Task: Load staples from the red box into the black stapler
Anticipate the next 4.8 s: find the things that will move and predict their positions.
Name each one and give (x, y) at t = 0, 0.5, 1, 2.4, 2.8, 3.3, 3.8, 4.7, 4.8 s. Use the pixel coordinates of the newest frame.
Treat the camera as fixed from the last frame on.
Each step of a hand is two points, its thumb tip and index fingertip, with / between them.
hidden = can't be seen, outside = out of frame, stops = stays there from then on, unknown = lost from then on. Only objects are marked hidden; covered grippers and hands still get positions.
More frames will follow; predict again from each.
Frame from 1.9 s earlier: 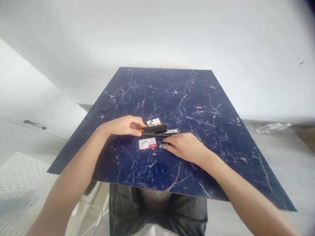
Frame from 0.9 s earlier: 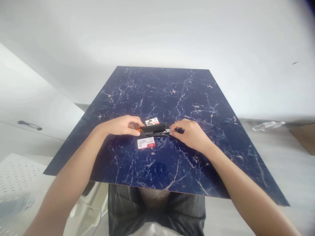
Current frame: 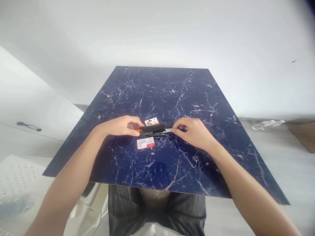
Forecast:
black stapler with orange button: (152, 130) (151, 130) (166, 119) (166, 123) stops
red and white staple box: hidden hidden (134, 127) (136, 124) (156, 134) stops
left hand: (139, 135)/(144, 130) (139, 137)/(144, 132) (164, 144)/(168, 128) (137, 130)/(143, 122) (157, 143)/(162, 130) (159, 142)/(162, 128) (160, 142)/(162, 129) (153, 148)/(160, 119) (153, 149)/(159, 118)
right hand: (175, 130)/(174, 131) (169, 142)/(168, 140) (166, 130)/(168, 120) (165, 135)/(166, 123) (166, 135)/(167, 124) (166, 136)/(167, 124) (166, 135)/(167, 124) (165, 136)/(165, 123) (164, 138)/(165, 123)

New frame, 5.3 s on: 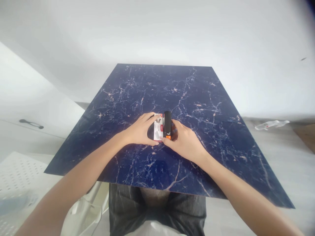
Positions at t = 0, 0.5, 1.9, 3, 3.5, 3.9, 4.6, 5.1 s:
black stapler with orange button: (167, 125) (173, 122) (235, 108) stops
red and white staple box: (158, 140) (164, 138) (221, 119) stops
red and white staple box: (158, 132) (163, 130) (222, 113) stops
white box with stapler picture: (158, 119) (163, 117) (218, 103) stops
left hand: (157, 144)/(163, 115) (162, 141)/(167, 112) (186, 116)/(191, 102) (163, 140)/(167, 125) stops
right hand: (166, 138)/(166, 125) (170, 134)/(171, 124) (190, 116)/(189, 102) (162, 143)/(160, 122) (162, 143)/(160, 123) unknown

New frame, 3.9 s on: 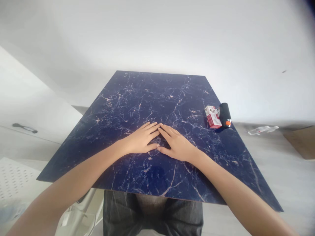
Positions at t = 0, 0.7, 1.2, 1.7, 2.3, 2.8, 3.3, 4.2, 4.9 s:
black stapler with orange button: (225, 115) (225, 115) (225, 115) (225, 111) (209, 112) (148, 110) (117, 112) (124, 111) (124, 112)
red and white staple box: (214, 125) (214, 125) (214, 125) (214, 125) (197, 125) (139, 127) (103, 125) hidden hidden
red and white staple box: (215, 120) (215, 120) (215, 120) (215, 120) (198, 119) (139, 120) (103, 122) hidden hidden
white box with stapler picture: (211, 110) (211, 110) (211, 110) (211, 110) (195, 110) (139, 109) (130, 108) (114, 106) (113, 106)
left hand: (159, 146)/(164, 131) (159, 145)/(163, 130) (159, 146)/(163, 130) (157, 136)/(161, 128) (154, 133)/(160, 122) (133, 115)/(140, 106) (116, 116)/(122, 105) (119, 117)/(116, 116) (119, 117)/(115, 117)

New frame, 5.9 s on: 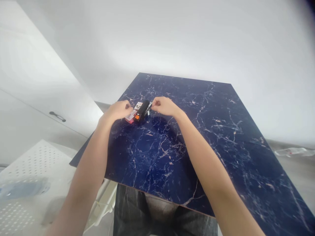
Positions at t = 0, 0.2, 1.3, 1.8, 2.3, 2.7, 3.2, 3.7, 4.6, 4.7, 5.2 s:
red and white staple box: (130, 116) (131, 116) hidden (127, 112) (127, 112) (127, 112) (127, 112) (128, 112) (156, 121) stops
left hand: (135, 108)/(132, 110) (137, 115)/(132, 115) (142, 120)/(144, 114) (177, 138)/(180, 122) (182, 154)/(183, 135) (181, 152)/(183, 134) (181, 150)/(183, 135) (131, 110)/(126, 108) (158, 111)/(154, 107) (151, 106)/(149, 101) (150, 110)/(149, 103)
right hand: (154, 109)/(153, 109) (156, 107)/(154, 106) (156, 110)/(151, 98) (180, 141)/(177, 124) (180, 155)/(179, 134) stops

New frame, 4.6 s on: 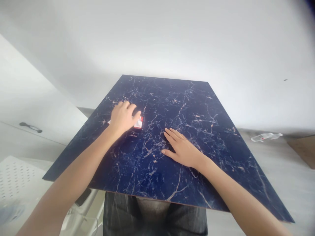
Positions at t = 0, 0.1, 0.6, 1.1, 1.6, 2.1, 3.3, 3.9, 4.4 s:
black stapler with orange button: (124, 112) (124, 112) (128, 113) (144, 122) (153, 136) (158, 137) (158, 135) stops
red and white staple box: (138, 123) (138, 123) (138, 123) (152, 130) (167, 156) stops
silver strip of staples: (133, 118) (133, 118) (133, 118) (148, 131) (164, 146) (164, 149) (169, 146) (176, 135) (175, 137)
left hand: (139, 112)/(135, 108) (131, 107)/(130, 103) (132, 112)/(131, 105) (148, 128)/(152, 119) (149, 147)/(160, 132) (157, 142)/(159, 136) (143, 138)/(142, 135) (145, 139)/(143, 136) (145, 139)/(144, 136)
right hand: (162, 152)/(162, 133) (162, 152)/(162, 133) (162, 152)/(162, 133) (168, 141)/(167, 125) (168, 144)/(167, 144) (167, 147)/(166, 149) (176, 143)/(174, 145) (181, 137)/(179, 140) (179, 138)/(176, 142)

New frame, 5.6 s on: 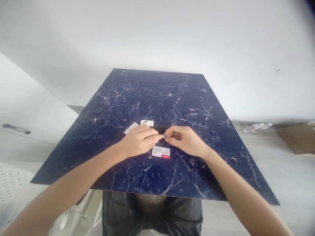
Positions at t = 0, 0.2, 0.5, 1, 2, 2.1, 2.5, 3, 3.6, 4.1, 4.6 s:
black stapler with orange button: (157, 130) (157, 130) (157, 130) (156, 132) (156, 131) (155, 132) (154, 132) (154, 130) (166, 131) stops
red and white staple box: (161, 153) (161, 153) (161, 153) (161, 153) (161, 153) (161, 153) (161, 153) (161, 153) (156, 153) (157, 142) (157, 141)
silver strip of staples: (164, 137) (162, 141) (163, 139) (170, 132) (169, 134) (170, 134) hidden hidden hidden hidden hidden
left hand: (158, 141)/(163, 140) (159, 141)/(162, 141) (159, 140)/(159, 139) (152, 132)/(156, 127) (152, 133)/(155, 129) (151, 135)/(155, 128) (142, 137)/(147, 127) (146, 137)/(149, 129) (149, 155)/(157, 147) (156, 151)/(161, 136) (134, 140)/(136, 132)
right hand: (166, 140)/(165, 139) (165, 144)/(165, 141) (166, 143)/(161, 142) (175, 132)/(172, 132) (175, 133)/(172, 134) (178, 130)/(176, 131) (174, 137)/(171, 134) (167, 139)/(166, 135) (165, 136)/(171, 130) stops

